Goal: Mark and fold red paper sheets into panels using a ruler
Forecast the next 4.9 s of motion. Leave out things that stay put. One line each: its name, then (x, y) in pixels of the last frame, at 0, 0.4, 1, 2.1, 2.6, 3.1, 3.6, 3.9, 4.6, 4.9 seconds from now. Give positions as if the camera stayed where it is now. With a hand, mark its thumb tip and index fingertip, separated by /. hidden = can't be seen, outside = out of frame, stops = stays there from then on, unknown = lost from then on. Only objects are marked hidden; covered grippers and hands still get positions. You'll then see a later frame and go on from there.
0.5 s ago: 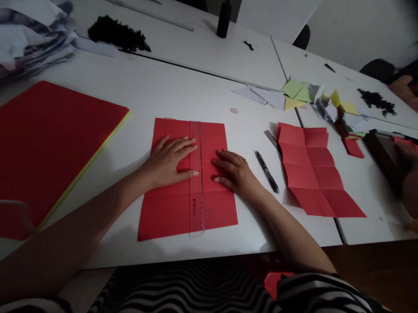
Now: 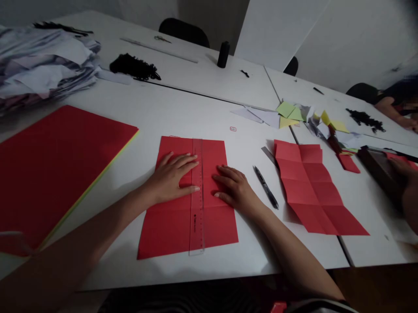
right hand: (215, 195)/(214, 177) (214, 194)/(212, 176) (237, 172)/(236, 159) (228, 184)/(222, 177) (230, 184)/(221, 180) (227, 185)/(220, 174) (228, 185)/(219, 176) (230, 185)/(218, 176) (208, 184)/(200, 169) (205, 182)/(199, 165)

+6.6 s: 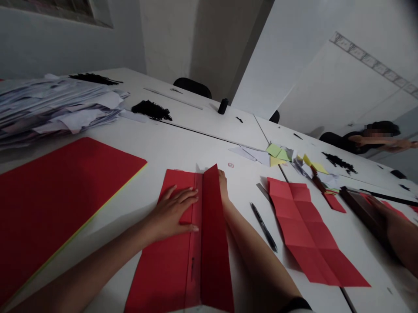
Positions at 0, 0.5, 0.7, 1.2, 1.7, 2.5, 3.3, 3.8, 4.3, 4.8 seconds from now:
creased red paper sheet: (189, 240) (191, 238) (192, 238) (189, 239) (191, 231) (192, 232) (189, 239) (186, 237) stops
clear plastic ruler: (195, 237) (200, 234) (201, 233) (199, 234) (199, 258) (199, 312) outside stops
left hand: (198, 229)/(199, 202) (196, 224)/(202, 199) (198, 225)/(202, 199) (196, 221)/(203, 201) (188, 211)/(203, 201) (188, 211)/(202, 201) (192, 219)/(204, 201) (190, 214)/(199, 206) (184, 212)/(200, 198) (186, 210)/(196, 200)
right hand: (210, 177)/(205, 176) (212, 187)/(208, 188) (213, 193)/(208, 194) (214, 217)/(211, 220) (215, 242)/(211, 246) (218, 309)/(211, 312) (218, 263)/(209, 244) (216, 257)/(204, 242) (214, 221)/(205, 214) (216, 231)/(205, 223)

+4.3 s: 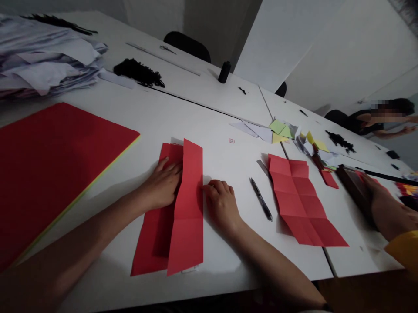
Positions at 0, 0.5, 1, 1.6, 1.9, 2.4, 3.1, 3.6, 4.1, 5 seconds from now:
creased red paper sheet: (184, 209) (183, 208) (184, 207) (183, 207) (184, 208) (183, 207) (184, 210) (184, 210) (183, 216) (206, 205)
clear plastic ruler: (190, 270) (190, 269) (191, 270) (190, 268) (191, 268) (190, 269) (188, 271) (188, 271) (192, 212) (179, 207)
left hand: (180, 186)/(196, 173) (182, 184)/(192, 174) (179, 185)/(195, 170) (179, 184)/(192, 175) (179, 185)/(193, 174) (180, 186)/(194, 173) (176, 188)/(195, 171) (176, 189)/(195, 171) (186, 195)/(198, 177) (185, 192)/(187, 176)
right hand: (211, 194)/(201, 188) (213, 203)/(202, 196) (216, 230)/(204, 225) (217, 272)/(204, 265) (218, 273)/(206, 272) (208, 194)/(200, 187) (207, 166)/(201, 163) (207, 153)/(198, 151) (228, 173)/(223, 163) (237, 183)/(232, 173)

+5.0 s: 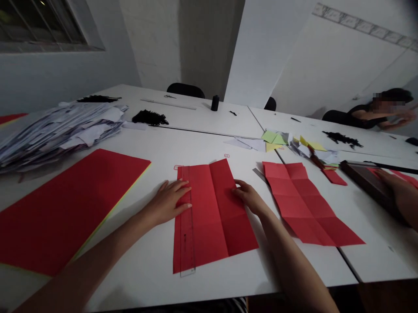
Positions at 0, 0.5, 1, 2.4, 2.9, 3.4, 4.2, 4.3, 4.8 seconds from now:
creased red paper sheet: (209, 214) (213, 209) (213, 206) (208, 198) (207, 198) (210, 203) (212, 210) stops
clear plastic ruler: (186, 217) (199, 213) (201, 210) hidden hidden (201, 206) (199, 214) stops
left hand: (190, 203)/(191, 190) (200, 202)/(201, 188) (199, 202)/(202, 188) unknown
right hand: (233, 190)/(229, 182) (236, 189)/(232, 182) (238, 189)/(233, 181) (234, 182)/(231, 175) (235, 181)/(232, 175) (235, 182)/(232, 179) (234, 186)/(230, 185) stops

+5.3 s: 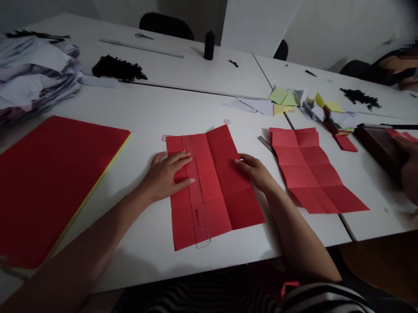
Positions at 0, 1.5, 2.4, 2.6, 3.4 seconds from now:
right hand: (237, 160)/(230, 159) (231, 164)/(224, 161) (235, 160)/(224, 157) (237, 155)/(218, 158) (239, 149)/(220, 153)

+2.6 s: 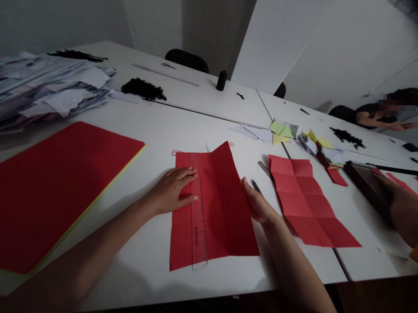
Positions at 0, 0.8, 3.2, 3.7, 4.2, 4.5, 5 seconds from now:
creased red paper sheet: (212, 208) (211, 204) (186, 202) (205, 206) (212, 202) stops
right hand: (243, 177)/(225, 177) (245, 172)/(226, 173) (228, 283)/(209, 265) (235, 250)/(245, 218) (251, 232)/(247, 221) stops

